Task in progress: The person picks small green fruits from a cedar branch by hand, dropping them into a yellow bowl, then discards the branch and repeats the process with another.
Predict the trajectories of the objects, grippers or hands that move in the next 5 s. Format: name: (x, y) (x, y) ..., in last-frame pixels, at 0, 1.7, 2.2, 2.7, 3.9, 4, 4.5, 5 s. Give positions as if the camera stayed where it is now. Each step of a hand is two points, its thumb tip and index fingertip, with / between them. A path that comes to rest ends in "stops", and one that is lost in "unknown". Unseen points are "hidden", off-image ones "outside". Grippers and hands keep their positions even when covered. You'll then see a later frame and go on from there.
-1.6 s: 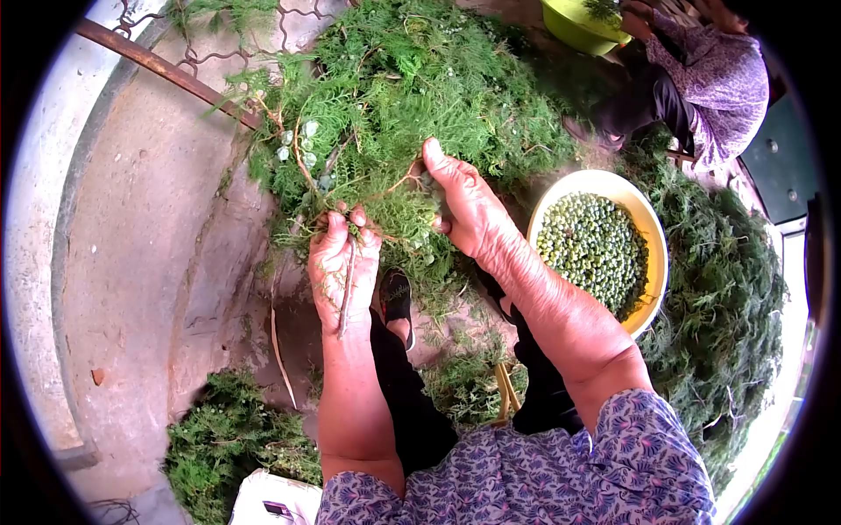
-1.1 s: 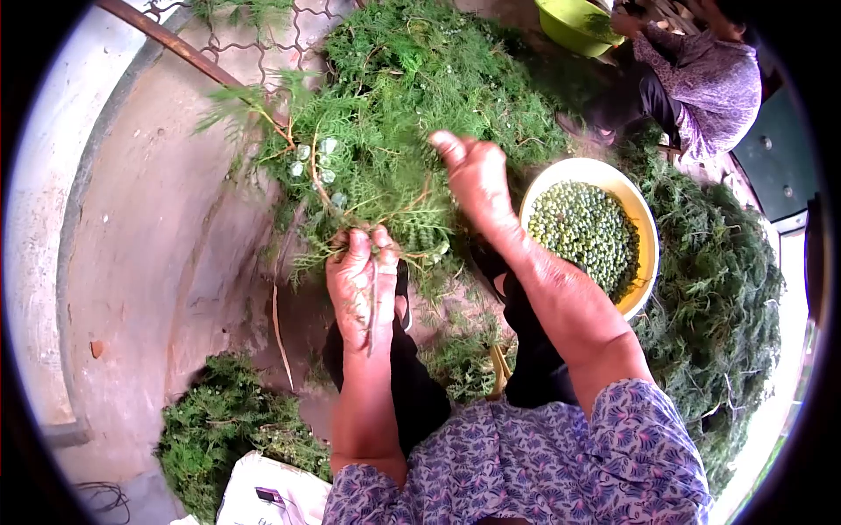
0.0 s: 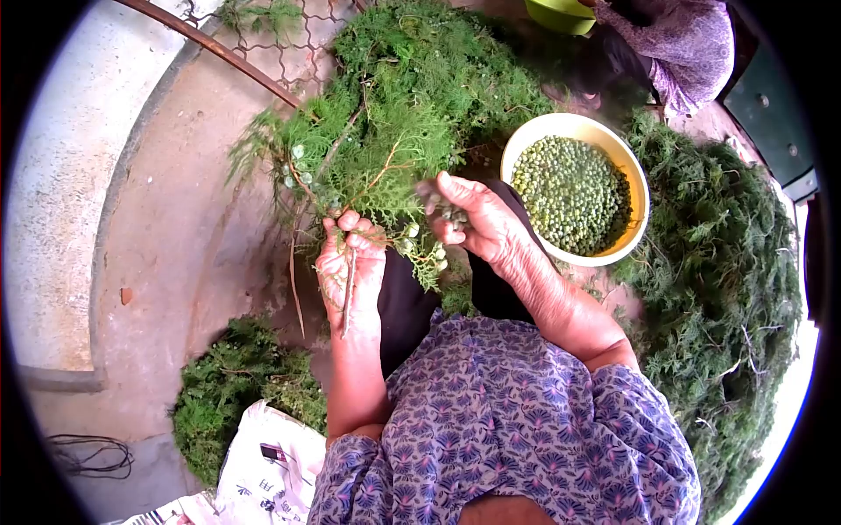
cedar branch with green fruits: (348, 181) (410, 147) (380, 170) (382, 168) (394, 174) (396, 174) (391, 170) (410, 163)
left hand: (331, 225)/(332, 216) (409, 198)/(411, 191) (364, 199)/(380, 197) (370, 194)/(387, 190) (374, 198)/(392, 196) (380, 202)/(399, 200) (377, 198)/(391, 197) (396, 191)/(408, 191)
right hand: (447, 174)/(425, 188) (585, 159)/(582, 162) (607, 195)/(623, 182) (625, 174)/(624, 173) (452, 204)/(449, 190) (453, 200)/(453, 189) (548, 169)/(546, 156) (456, 195)/(454, 174)

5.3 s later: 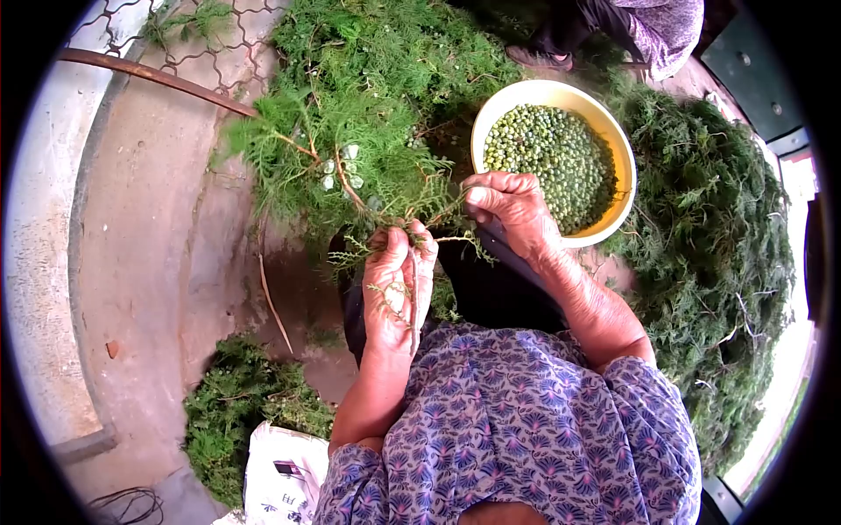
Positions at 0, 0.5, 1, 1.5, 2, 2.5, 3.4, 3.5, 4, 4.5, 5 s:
cedar branch with green fruits: (368, 190) (338, 199) (384, 242) (418, 230) (429, 223) (430, 228) (427, 214) (425, 214) (403, 233) (411, 217) (364, 152)
left hand: (390, 232)/(390, 228) (353, 237)/(355, 231) (440, 296)/(443, 285) (461, 243)/(458, 232) (503, 233)/(503, 224) (499, 248)/(496, 242) (518, 260)/(514, 241) (529, 267)/(526, 229) (511, 325)/(492, 308) (437, 254)/(429, 258) (402, 220)/(384, 190)
right hand: (468, 195)/(465, 190) (432, 265)/(417, 264) (445, 229)/(438, 215) (482, 233)/(489, 218) (502, 253)/(496, 241) (512, 253)/(508, 214) (554, 183)/(549, 174) (565, 178)/(571, 159) (460, 258)/(454, 250) (459, 266)/(455, 253) (430, 231)/(423, 217)

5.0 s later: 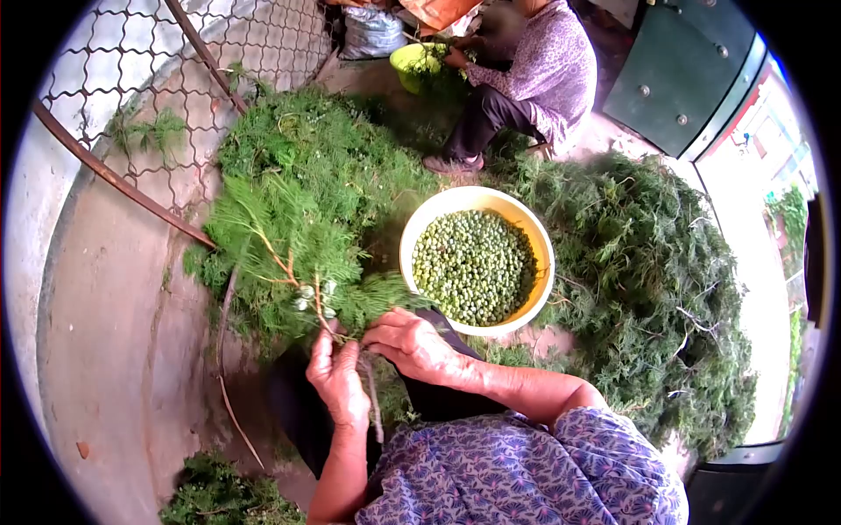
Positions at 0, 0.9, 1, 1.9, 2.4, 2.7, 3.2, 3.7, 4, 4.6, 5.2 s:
cedar branch with green fruits: (315, 291) (245, 216) (247, 218) (259, 213) (270, 211) (269, 212) (268, 208) (270, 215) (258, 219) (264, 215) (282, 215)
left hand: (353, 343)/(335, 320) (240, 232)/(239, 228) (237, 234)/(241, 234) (264, 231)/(266, 229) (282, 226)/(279, 227) (280, 229)/(278, 230) (286, 232)/(280, 231) (284, 235)/(280, 235) (269, 232)/(275, 237) (271, 231)/(278, 240) (290, 231)/(294, 238)
right hand: (376, 350)/(369, 340) (275, 276)/(270, 243) (284, 282)/(268, 254) (278, 212)/(281, 211) (289, 212)/(295, 208) (305, 175)/(304, 176) (275, 230)/(279, 217) (282, 207)/(286, 212) (315, 171)/(310, 186) (294, 209)/(291, 208) (307, 216)/(307, 210)

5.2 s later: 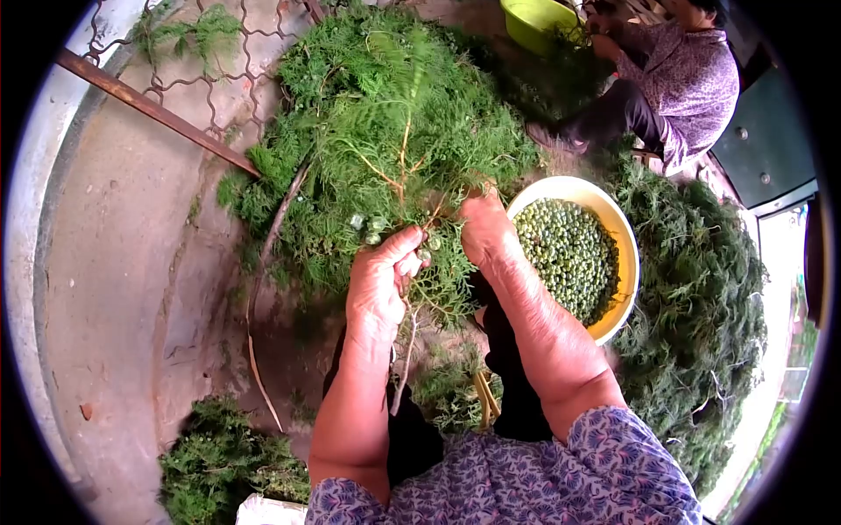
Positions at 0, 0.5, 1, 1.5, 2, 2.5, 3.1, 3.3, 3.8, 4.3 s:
cedar branch with green fruits: (402, 197) (357, 195) (361, 194) (357, 199) (354, 209) (367, 196) (402, 195) (407, 193) (402, 185) (398, 202)
left hand: (413, 227)/(416, 237) (375, 212)/(384, 223) (377, 209)/(389, 218) (379, 215)/(379, 231) (378, 219)/(371, 234) (387, 211)/(375, 242) (394, 221)/(413, 238) (402, 221)/(413, 231) (406, 234)/(404, 234) (411, 235)/(404, 234)
right hand: (433, 201)/(431, 188) (466, 158)/(466, 159) (398, 218)/(400, 202) (394, 226)/(400, 225) (403, 243)/(403, 242) (481, 254)/(472, 248) (595, 238)/(594, 233) (550, 217)/(546, 207) (402, 234)/(399, 213) (458, 166)/(445, 159)

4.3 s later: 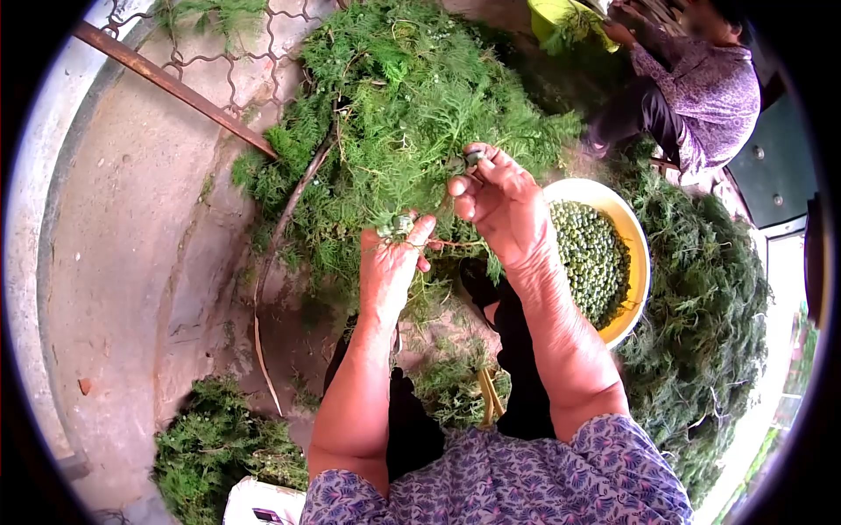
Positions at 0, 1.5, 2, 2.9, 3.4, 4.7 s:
cedar branch with green fruits: (420, 190) (439, 176) (430, 187) (432, 179) (434, 175) (376, 191)
left hand: (432, 224)/(425, 223) (425, 222)/(434, 228) (426, 218)/(428, 207) (416, 218)/(422, 220) (426, 235)/(427, 213) (338, 183)/(364, 184)
right hand: (486, 157)/(473, 149) (421, 220)/(416, 202) (488, 161)/(477, 152) (479, 173)/(473, 164) (408, 227)/(419, 196) (621, 240)/(623, 235)

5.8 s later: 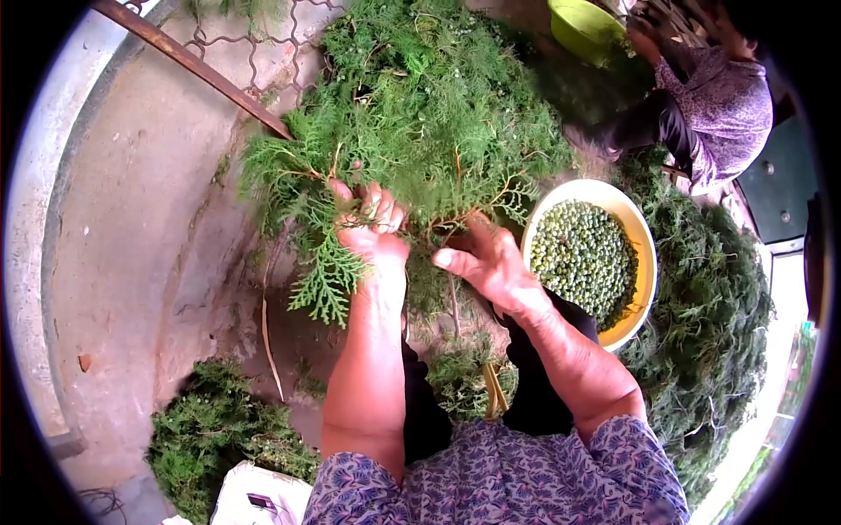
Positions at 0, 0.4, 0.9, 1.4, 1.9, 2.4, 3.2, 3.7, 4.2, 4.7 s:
cedar branch with green fruits: (394, 184) (421, 166) (415, 171) (417, 166) (422, 165) (444, 166) (442, 178) (459, 174) (419, 173) (403, 178)
left hand: (327, 180)/(365, 206) (413, 202)/(413, 190) (402, 185)/(417, 177) (421, 192)/(423, 179) (435, 184)/(427, 175) (459, 194)/(458, 185) (447, 194)/(449, 195) (472, 203)/(468, 189) (406, 184)/(409, 180) (396, 185)/(382, 172)
right hand: (439, 249)/(451, 235) (456, 218)/(452, 188) (432, 245)/(421, 217) (459, 193)/(461, 192) (452, 214)/(449, 207) (456, 194)/(462, 164) (503, 165)/(499, 163) (472, 188)/(470, 184) (624, 229)/(630, 209) (468, 209)/(450, 210)

